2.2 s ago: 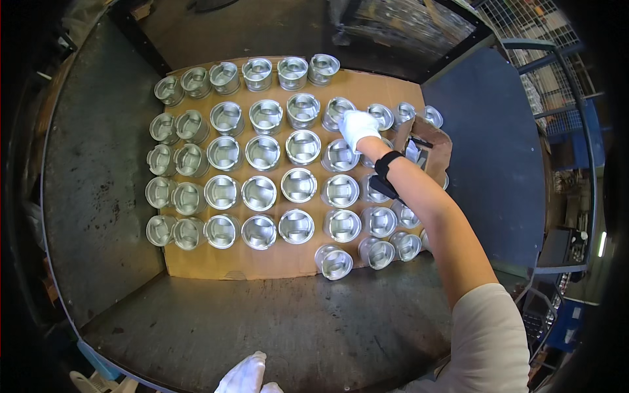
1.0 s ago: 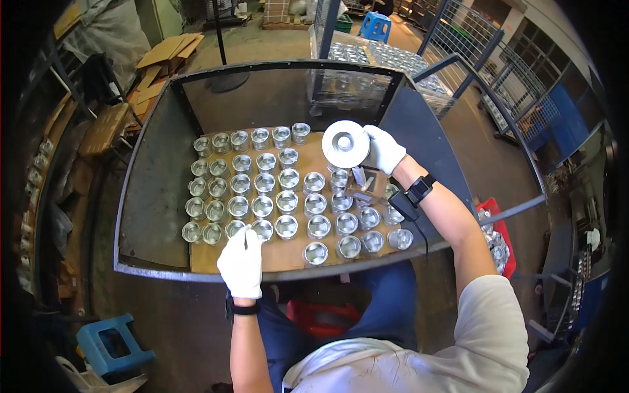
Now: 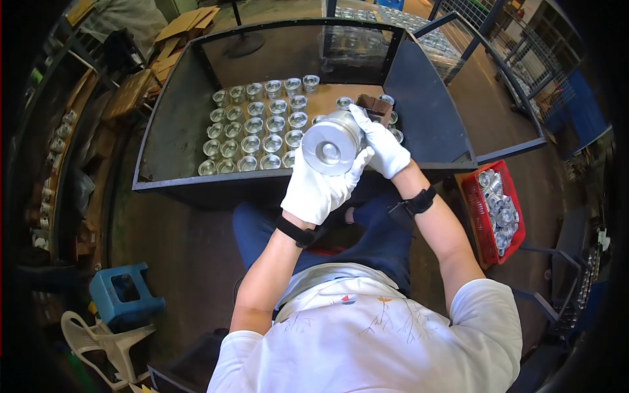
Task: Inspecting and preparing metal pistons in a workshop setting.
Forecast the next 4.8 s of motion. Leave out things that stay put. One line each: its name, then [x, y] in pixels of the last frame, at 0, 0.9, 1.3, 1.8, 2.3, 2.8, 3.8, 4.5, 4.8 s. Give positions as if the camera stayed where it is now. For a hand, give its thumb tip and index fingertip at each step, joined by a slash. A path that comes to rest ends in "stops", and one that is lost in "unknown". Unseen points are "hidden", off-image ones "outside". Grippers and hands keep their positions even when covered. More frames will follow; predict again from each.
silver metal piston: [333, 143] [326, 145] [324, 146] [321, 148] [320, 148] [322, 150] [315, 57] [321, 115] [322, 106]
left hand: [312, 137]/[346, 137] [315, 142]/[345, 136] [301, 138]/[333, 134] [306, 146]/[310, 137] [297, 138]/[321, 133] [302, 145]/[317, 140] [237, 155]/[226, 140] [247, 168]/[244, 164] [246, 172]/[245, 163]
right hand: [357, 111]/[341, 115] [350, 121]/[330, 119] [350, 117]/[330, 120] [337, 125]/[325, 125] [331, 132]/[328, 132] [325, 111]/[327, 127] [330, 58]/[334, 64] [335, 125]/[337, 128] [320, 91]/[323, 88]

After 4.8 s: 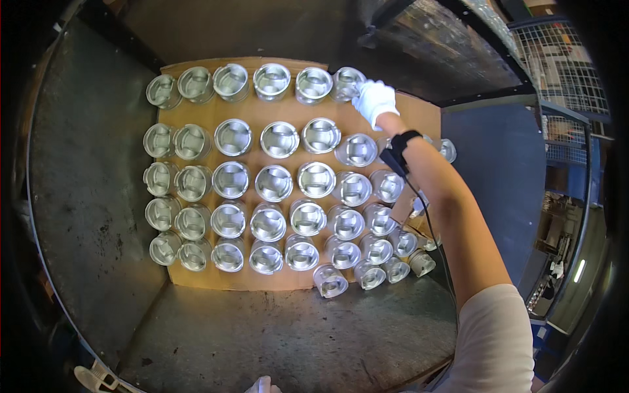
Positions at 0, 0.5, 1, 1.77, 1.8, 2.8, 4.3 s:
silver metal piston: [348, 84] [374, 91] [439, 216] outside outside outside outside
left hand: [272, 388]/[266, 378] [274, 388]/[267, 377] [268, 381]/[269, 380] outside outside outside outside
right hand: [357, 100]/[361, 92] [380, 87]/[378, 89] [457, 166]/[445, 168] [426, 382]/[415, 379] [420, 386]/[410, 381] [422, 376]/[405, 378] outside

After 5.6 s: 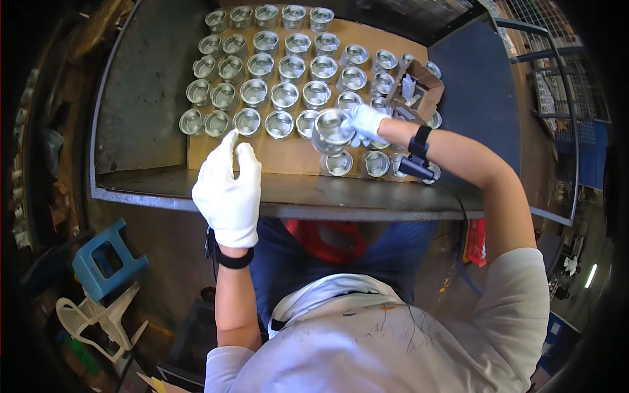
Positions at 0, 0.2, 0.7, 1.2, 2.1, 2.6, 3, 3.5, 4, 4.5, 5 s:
silver metal piston: [332, 131] [313, 150] [310, 159] stops
silver metal piston: [307, 123] [307, 123] [307, 123] [313, 123] [447, 123] [443, 213] [447, 246] [454, 261] [460, 272] [448, 248] [432, 255]
left hand: [239, 148]/[233, 134] [242, 155]/[237, 137] [247, 161]/[240, 138] [242, 161]/[243, 141] [244, 139]/[238, 132] [425, 180]/[430, 178] [440, 208]/[461, 197] [449, 257]/[467, 236] [432, 229]/[468, 219] [402, 194]/[428, 173] [372, 184]/[418, 170]
right hand: [342, 128]/[342, 130] [323, 151]/[326, 152] [320, 168]/[324, 173] [315, 134]/[317, 129] [462, 98]/[449, 95] [461, 156]/[445, 153] [472, 161]/[449, 145] [442, 196]/[430, 167] [448, 194]/[436, 169] [476, 178]/[443, 147] [434, 203]/[435, 188]

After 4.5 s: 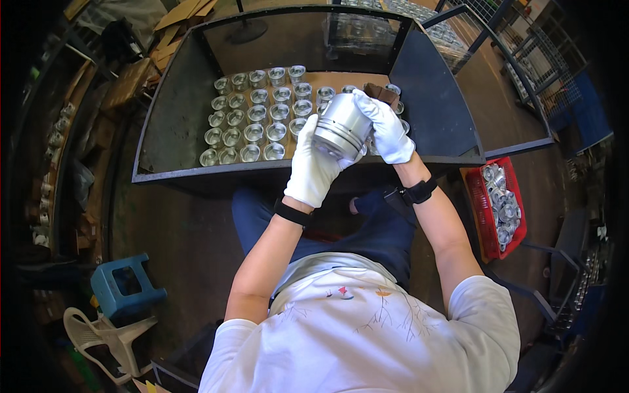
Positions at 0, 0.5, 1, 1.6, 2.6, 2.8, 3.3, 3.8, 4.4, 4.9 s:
silver metal piston: [343, 127] [322, 125] [332, 133] [303, 108] [304, 151] [302, 153] [302, 153] [302, 153] [302, 153] hidden
silver metal piston: [298, 127] [298, 127] [298, 127] [298, 127] [298, 127] [298, 127] [299, 129] [314, 83] [361, 94] [352, 127]
left hand: [315, 119]/[340, 115] [293, 115]/[329, 111] [305, 122]/[323, 119] [291, 121]/[312, 113] [244, 148]/[240, 134] [243, 152]/[240, 137] [242, 149]/[241, 138] [244, 136]/[242, 133] [280, 120]/[293, 122] [324, 112]/[352, 110]
right hand: [363, 98]/[343, 97] [342, 123]/[352, 124] [330, 102]/[326, 106] [329, 102]/[328, 110] [313, 159]/[316, 163] [310, 154]/[316, 155] [304, 134]/[307, 131] [330, 68]/[325, 72] [377, 87]/[365, 85] [367, 131]/[359, 110]

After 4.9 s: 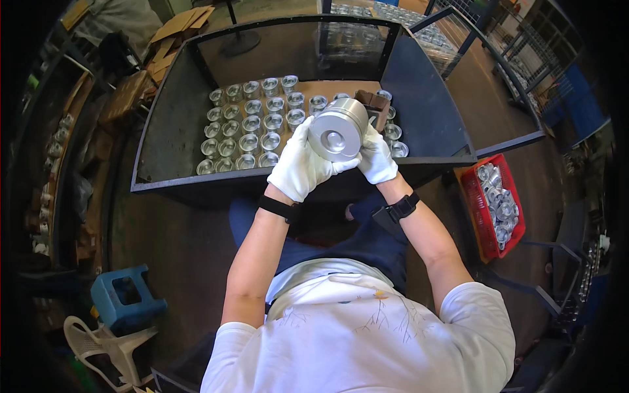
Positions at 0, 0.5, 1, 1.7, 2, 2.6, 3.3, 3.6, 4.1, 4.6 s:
silver metal piston: [338, 131] [330, 131] [329, 131] [341, 124] [334, 129] [318, 134] [322, 139] [318, 139] [295, 126] [291, 82]
left hand: [311, 118]/[339, 115] [303, 122]/[324, 117] [301, 123]/[335, 129] [300, 124]/[339, 143] [306, 123]/[340, 135] [301, 128]/[319, 126] [299, 130]/[320, 128] [308, 138]/[316, 130] [271, 122]/[303, 119] [245, 139]/[238, 131]
right hand: [354, 135]/[346, 115] [350, 140]/[339, 121] [350, 119]/[337, 112] [343, 129]/[335, 117] [353, 124]/[342, 109] [333, 130]/[325, 119] [334, 116]/[323, 115] [327, 114]/[318, 113] [328, 110]/[321, 122] [314, 83]/[313, 86]

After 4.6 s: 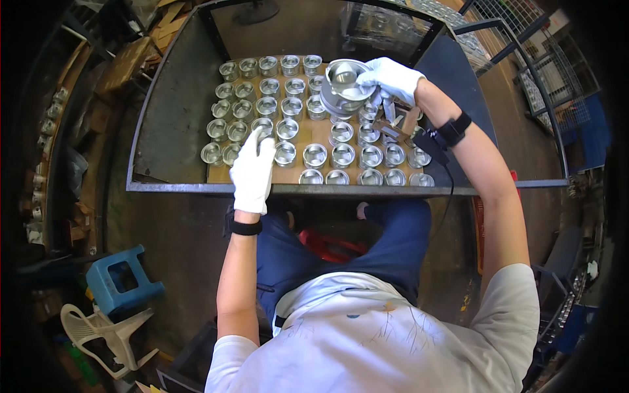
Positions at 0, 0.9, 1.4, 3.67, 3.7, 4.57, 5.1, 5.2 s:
silver metal piston: [344, 87] [316, 132] [310, 128] [310, 128] [310, 128] hidden hidden hidden
silver metal piston: [316, 105] [316, 105] [316, 105] [382, 177] [381, 176] [372, 168] [359, 167] [358, 168]
left hand: [269, 142]/[259, 129] [267, 167]/[269, 150] [266, 170]/[267, 151] [364, 174]/[392, 157] [348, 159]/[383, 144] [336, 150]/[364, 141] [319, 145]/[351, 138] [319, 143]/[355, 138]
right hand: [360, 83]/[356, 86] [324, 140]/[329, 144] [320, 115]/[320, 114] [374, 169]/[363, 145] [370, 169]/[359, 145] [387, 131]/[367, 119] [373, 145]/[370, 137] [371, 153]/[380, 153]

